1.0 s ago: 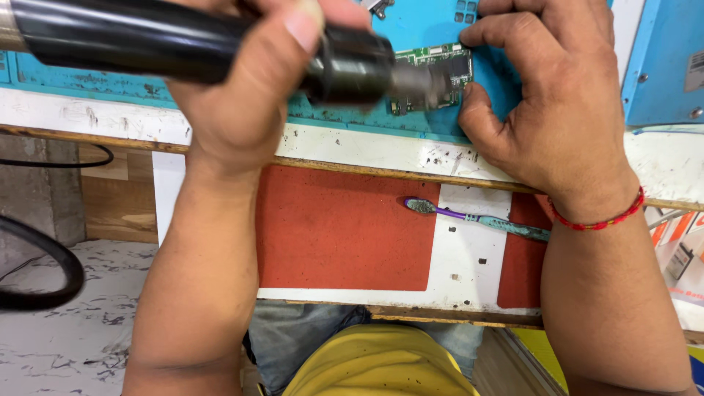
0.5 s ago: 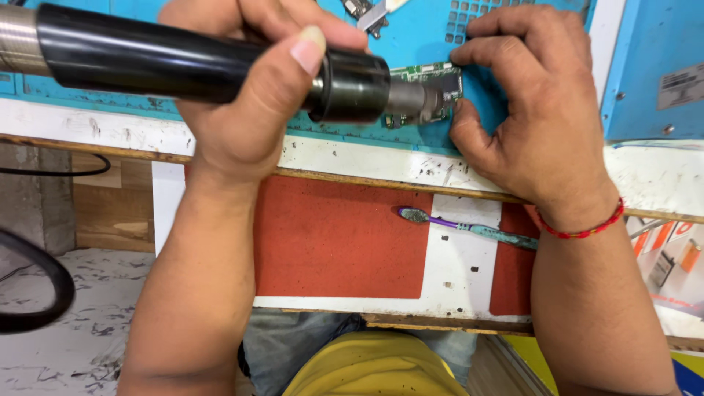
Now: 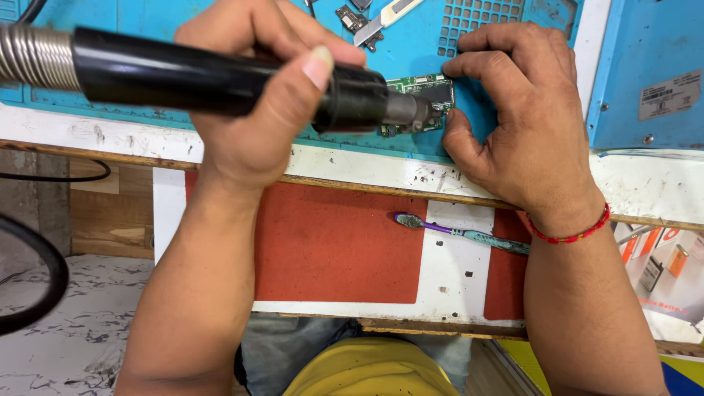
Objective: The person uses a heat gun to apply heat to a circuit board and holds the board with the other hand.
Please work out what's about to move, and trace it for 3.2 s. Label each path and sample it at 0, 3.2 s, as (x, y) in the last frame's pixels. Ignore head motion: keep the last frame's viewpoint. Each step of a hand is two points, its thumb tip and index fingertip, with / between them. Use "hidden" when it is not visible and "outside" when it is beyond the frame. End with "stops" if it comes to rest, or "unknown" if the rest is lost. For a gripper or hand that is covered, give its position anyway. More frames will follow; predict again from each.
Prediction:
left hand: (309, 45)/(288, 63) (269, 60)/(245, 58)
right hand: (464, 116)/(459, 79) (490, 124)/(478, 100)

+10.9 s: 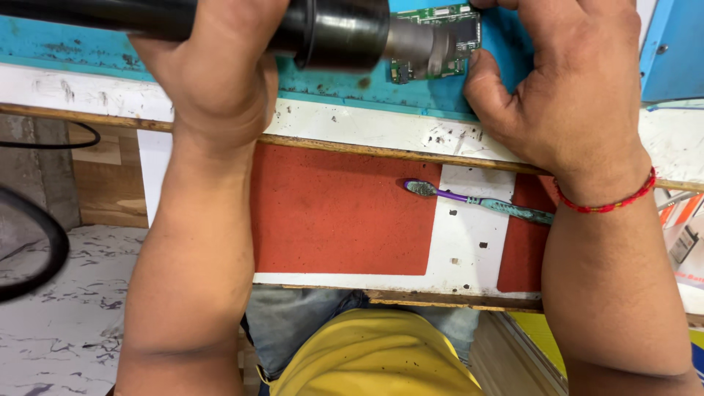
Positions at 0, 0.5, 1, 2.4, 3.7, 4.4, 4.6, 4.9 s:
black heat gun: (220, 17) (207, 7) outside outside (199, 10) (204, 16) (195, 14) (205, 16)
left hand: outside/(253, 12) outside outside outside outside outside outside outside

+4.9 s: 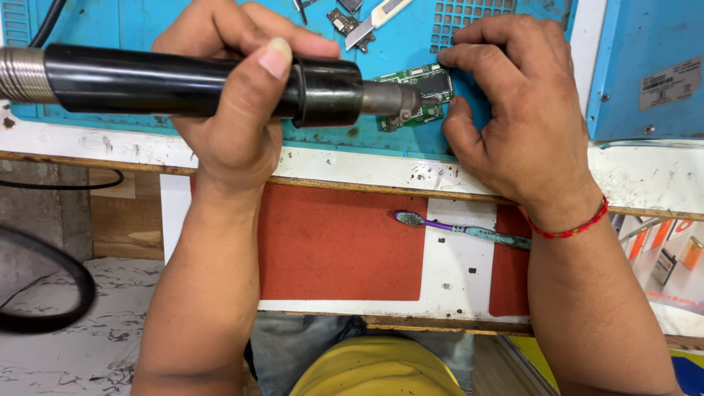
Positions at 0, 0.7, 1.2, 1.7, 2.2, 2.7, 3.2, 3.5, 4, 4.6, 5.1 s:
black heat gun: (218, 87) (205, 84) (209, 81) (216, 85) (210, 80) (211, 75) (215, 81) (206, 72) (217, 78) (213, 76) (210, 75)
left hand: (265, 43)/(260, 64) (257, 45)/(258, 60) (266, 48)/(264, 60) (278, 48)/(267, 61) (274, 39)/(268, 57) (266, 35)/(261, 57) (276, 51)/(275, 54) (263, 47)/(252, 52) (276, 52)/(278, 68) (273, 32)/(267, 59) (271, 32)/(266, 58)

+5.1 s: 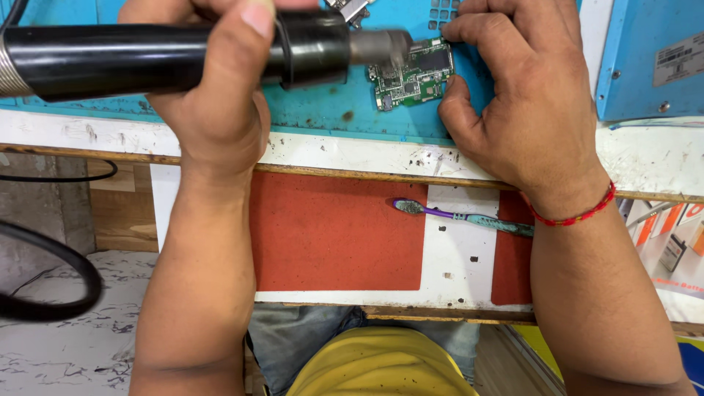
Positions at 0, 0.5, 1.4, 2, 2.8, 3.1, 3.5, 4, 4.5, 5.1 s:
black heat gun: (196, 57) (196, 58) (196, 58) (159, 61) (195, 57) (203, 56) (200, 56) (189, 51) (196, 55) (217, 59)
right hand: (480, 90)/(463, 44) (487, 90)/(483, 63) (486, 93)/(483, 64) (485, 93)/(482, 64) (483, 93)/(471, 54) stops

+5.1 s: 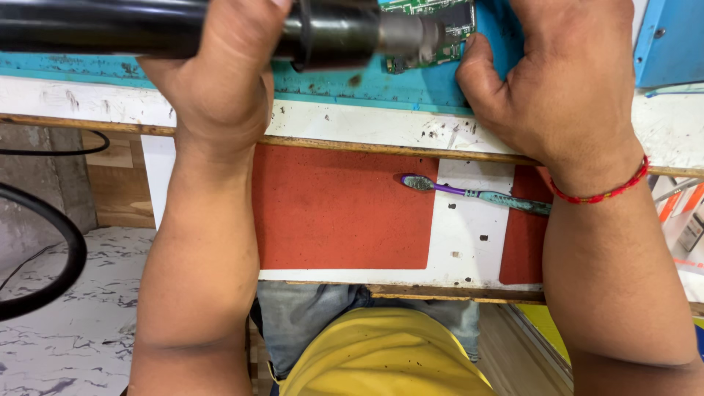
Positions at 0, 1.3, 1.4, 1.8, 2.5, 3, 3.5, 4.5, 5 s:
black heat gun: (209, 25) (189, 19) (181, 21) (177, 26) (191, 18) (181, 21) (190, 19) (201, 30) (203, 28)
left hand: (262, 1)/outside outside outside outside outside outside outside/(252, 4) outside/(249, 15) outside/(264, 9)

